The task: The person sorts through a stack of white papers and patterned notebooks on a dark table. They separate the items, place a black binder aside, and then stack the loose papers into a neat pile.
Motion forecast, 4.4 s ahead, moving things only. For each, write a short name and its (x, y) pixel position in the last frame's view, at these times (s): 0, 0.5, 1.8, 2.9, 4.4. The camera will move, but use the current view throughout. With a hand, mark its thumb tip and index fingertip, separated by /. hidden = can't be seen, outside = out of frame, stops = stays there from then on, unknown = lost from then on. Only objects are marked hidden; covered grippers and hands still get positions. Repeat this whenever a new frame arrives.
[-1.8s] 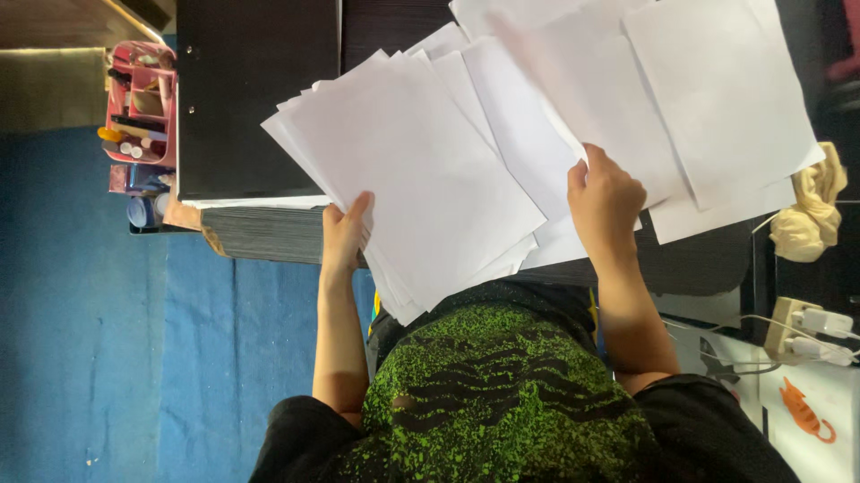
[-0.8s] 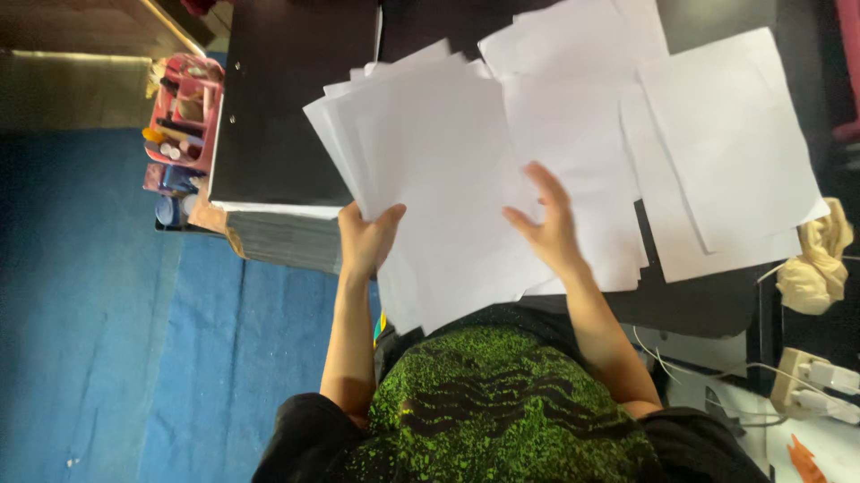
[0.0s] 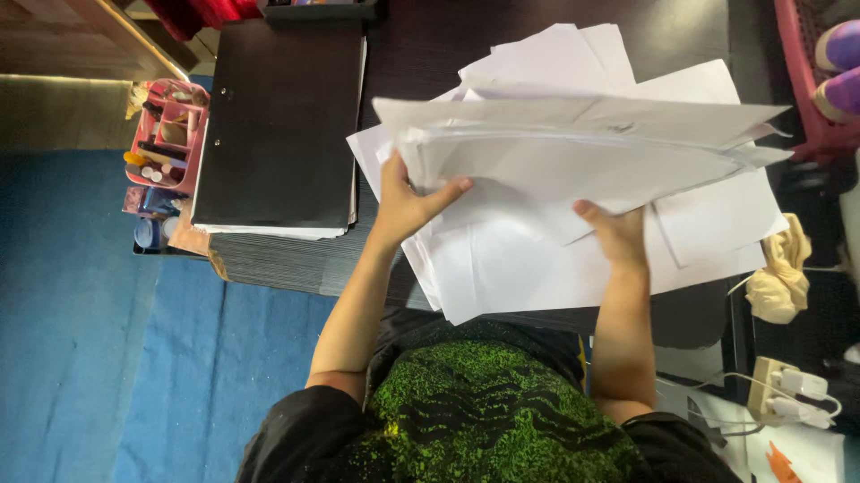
stack of white papers: (571, 158) (566, 107) (272, 115) (275, 135) (275, 135)
bunch of white printed sheets: (504, 266) (504, 266) (504, 266) (521, 196) (523, 193)
left hand: (469, 186)/(441, 136) (455, 209)/(455, 199) (250, 164)/(181, 125) (492, 213)/(466, 191) (517, 211)/(473, 199)
right hand: (576, 204)/(607, 161) (559, 208)/(569, 196) (567, 207)/(574, 191) (556, 238)/(553, 210) (565, 236)/(556, 227)

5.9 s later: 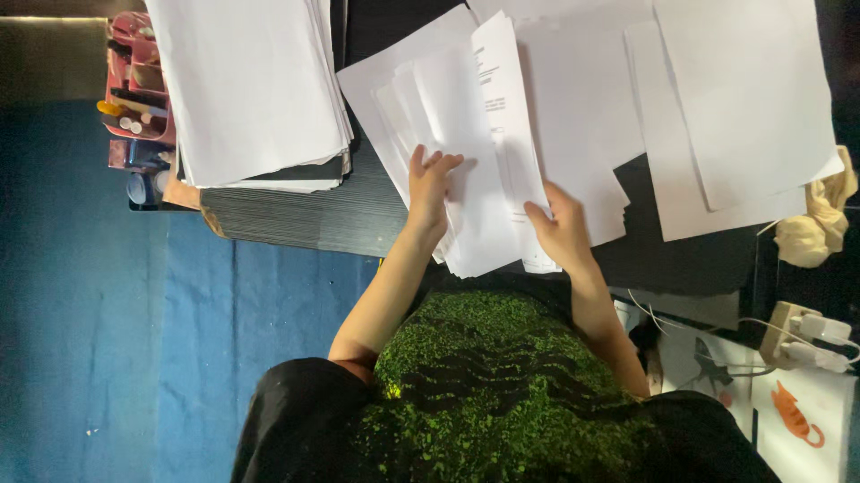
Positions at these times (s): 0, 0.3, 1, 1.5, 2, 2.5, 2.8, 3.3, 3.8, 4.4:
bunch of white printed sheets: (484, 148) (505, 141) (488, 139) (480, 141) (490, 140) (492, 136) (495, 135) (492, 140) (521, 141) (479, 137)
left hand: (458, 160)/(423, 146) (490, 165)/(502, 150) (477, 171)/(483, 182) (479, 180)/(468, 157) (465, 176)/(415, 158) (458, 161)/(423, 146) (444, 140)/(406, 131) (476, 153)/(484, 149) (483, 182)/(469, 158) (467, 171)/(472, 188)
right hand: (528, 205)/(525, 181) (497, 214)/(508, 188) (509, 204)/(508, 188) (500, 212)/(507, 175) (515, 208)/(516, 175) (518, 206)/(516, 176) (518, 206)/(516, 176) (515, 205)/(513, 179) (519, 198)/(518, 188) (488, 221)/(491, 209)

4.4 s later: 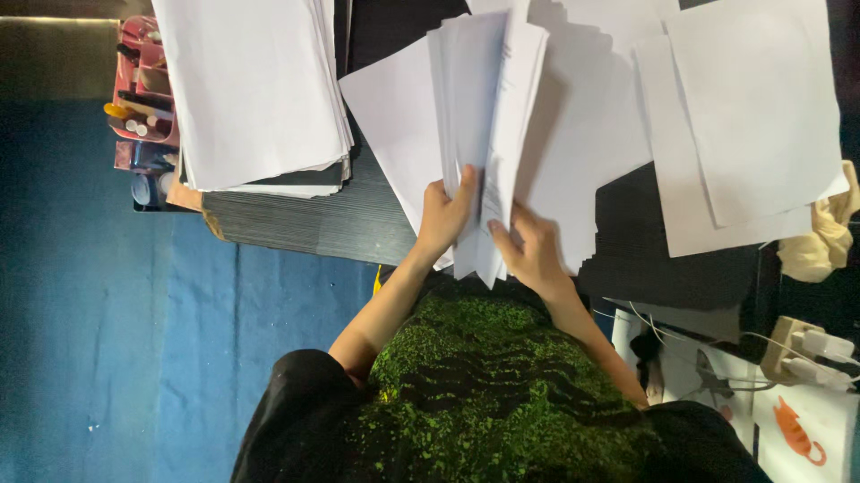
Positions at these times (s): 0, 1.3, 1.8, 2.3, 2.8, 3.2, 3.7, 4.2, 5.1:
bunch of white printed sheets: (486, 141) (635, 103) (605, 141) (474, 61) (265, 80) (280, 68) (267, 70) stops
thin bunch of white sheets: (392, 127) (392, 127) (392, 127) (392, 127) (392, 127) (392, 127) (483, 130) (497, 131) (513, 160)
few white sheets: (746, 118) (746, 118) (746, 118) (746, 118) (746, 118) (746, 118) (760, 111) (680, 114) hidden
left hand: (473, 174)/(478, 191) (467, 248)/(454, 130) (488, 157)/(454, 110) (364, 132)/(372, 128) (214, 106)/(173, 95) (240, 72)/(178, 54) (444, 192)/(401, 162) (451, 143)/(431, 127) (437, 157)/(449, 156)
right hand: (493, 225)/(497, 213) (650, 159)/(670, 147) (602, 170)/(624, 141) (572, 159)/(569, 148) (580, 163)/(570, 154) (575, 165)/(570, 156) (668, 179)/(721, 163) (630, 178)/(635, 183) (547, 197)/(591, 167)

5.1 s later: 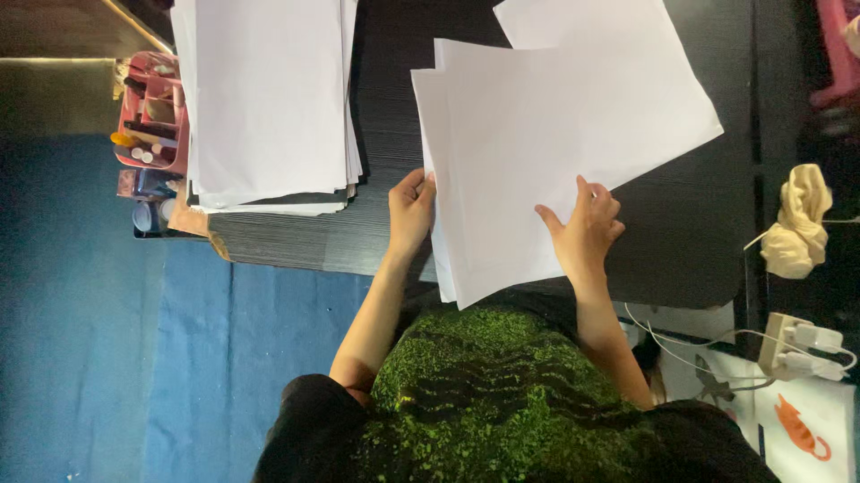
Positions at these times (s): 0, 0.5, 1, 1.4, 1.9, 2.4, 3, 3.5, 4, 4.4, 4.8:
thin bunch of white sheets: (504, 174) (499, 178) (516, 181) (553, 142) (585, 98) (596, 136) (272, 97) (252, 99) (252, 99) (252, 99) hidden
small pile of white sheets: (625, 81) (625, 81) (625, 81) (625, 81) (625, 81) (625, 81) (625, 81) (616, 75) (729, 84) (511, 141) (276, 60)
left hand: (431, 173)/(442, 172) (435, 176)/(419, 171) (440, 168)/(427, 153) (443, 173)/(442, 164) (461, 168)/(451, 151) (446, 191)/(458, 177) (210, 144)/(192, 140) (522, 157)/(501, 131) (551, 157)/(531, 134) (428, 146)/(423, 126) (216, 126)/(179, 107)
right hand: (539, 209)/(580, 179) (556, 213)/(575, 195) (588, 230)/(609, 205) (610, 211)/(617, 187) (608, 185)/(624, 157) (578, 190)/(583, 180) (656, 175)/(657, 168) (656, 146)/(718, 120) (605, 220)/(613, 197) (594, 202)/(597, 150) (351, 101)/(350, 56)

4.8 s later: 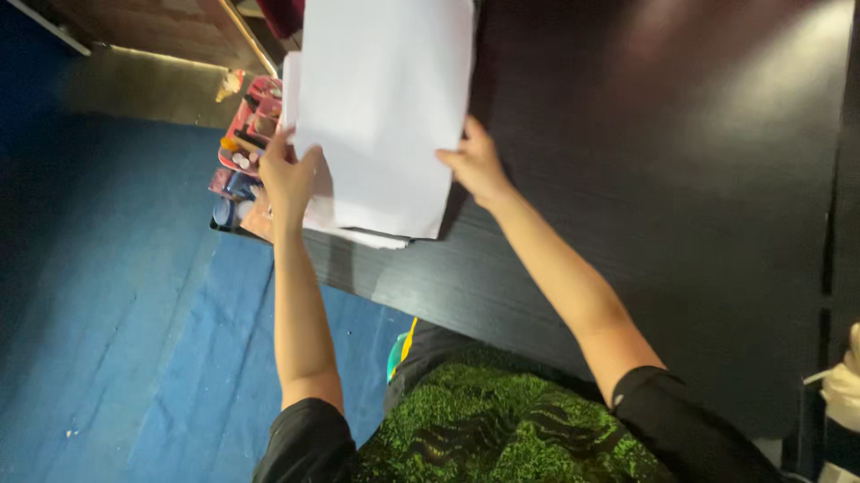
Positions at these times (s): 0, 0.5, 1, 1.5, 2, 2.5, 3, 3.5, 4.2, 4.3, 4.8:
stack of white papers: hidden (365, 161) (451, 186) (651, 169) (676, 207) (680, 229) (669, 188) (590, 230) (546, 269) (547, 267) (550, 258)
small pile of white sheets: (386, 107) (360, 161) hidden hidden hidden hidden hidden hidden hidden hidden hidden
loose bunch of white sheets: hidden hidden hidden hidden hidden hidden hidden hidden (719, 182) (733, 150) (809, 88)
left hand: (318, 149)/(292, 127) (329, 145)/(289, 135) (397, 188)/(383, 157) (551, 198)/(541, 172) (565, 236)/(558, 207) (570, 240)/(562, 194) (555, 255)/(552, 225) (503, 248)/(508, 261) (489, 256)/(468, 272) (491, 266)/(473, 263) (570, 188)/(557, 147)
right hand: (441, 155)/(449, 117) (409, 181)/(433, 148) (498, 218)/(497, 199) (691, 226)/(709, 203) (701, 258)/(754, 215) (711, 264)/(764, 217) (652, 271)/(665, 251) (620, 293)/(628, 277) (717, 205)/(715, 202) (739, 177)/(737, 172) (754, 187)/(775, 170)

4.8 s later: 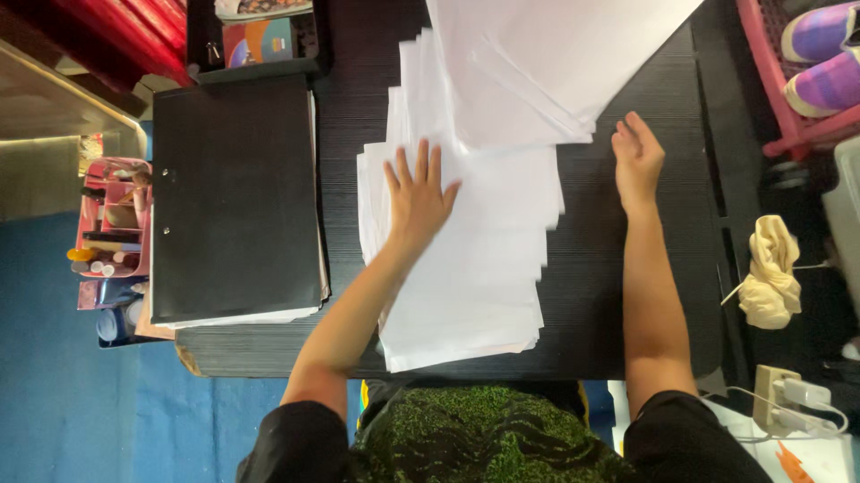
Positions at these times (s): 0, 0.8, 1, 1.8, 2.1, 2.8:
stack of white papers: (460, 255) (456, 258) (460, 257) (457, 258) (484, 250) (507, 260)
left hand: (457, 183)/(432, 148) (425, 158)/(418, 119) (433, 173)/(433, 135) (480, 274)/(466, 229) (505, 305)/(508, 296) (392, 263)/(367, 229)
right hand: (618, 136)/(632, 115) (514, 262)/(512, 223) (548, 229)/(559, 196) (542, 221)/(554, 187) (521, 254)/(518, 221) (557, 202)/(572, 172)

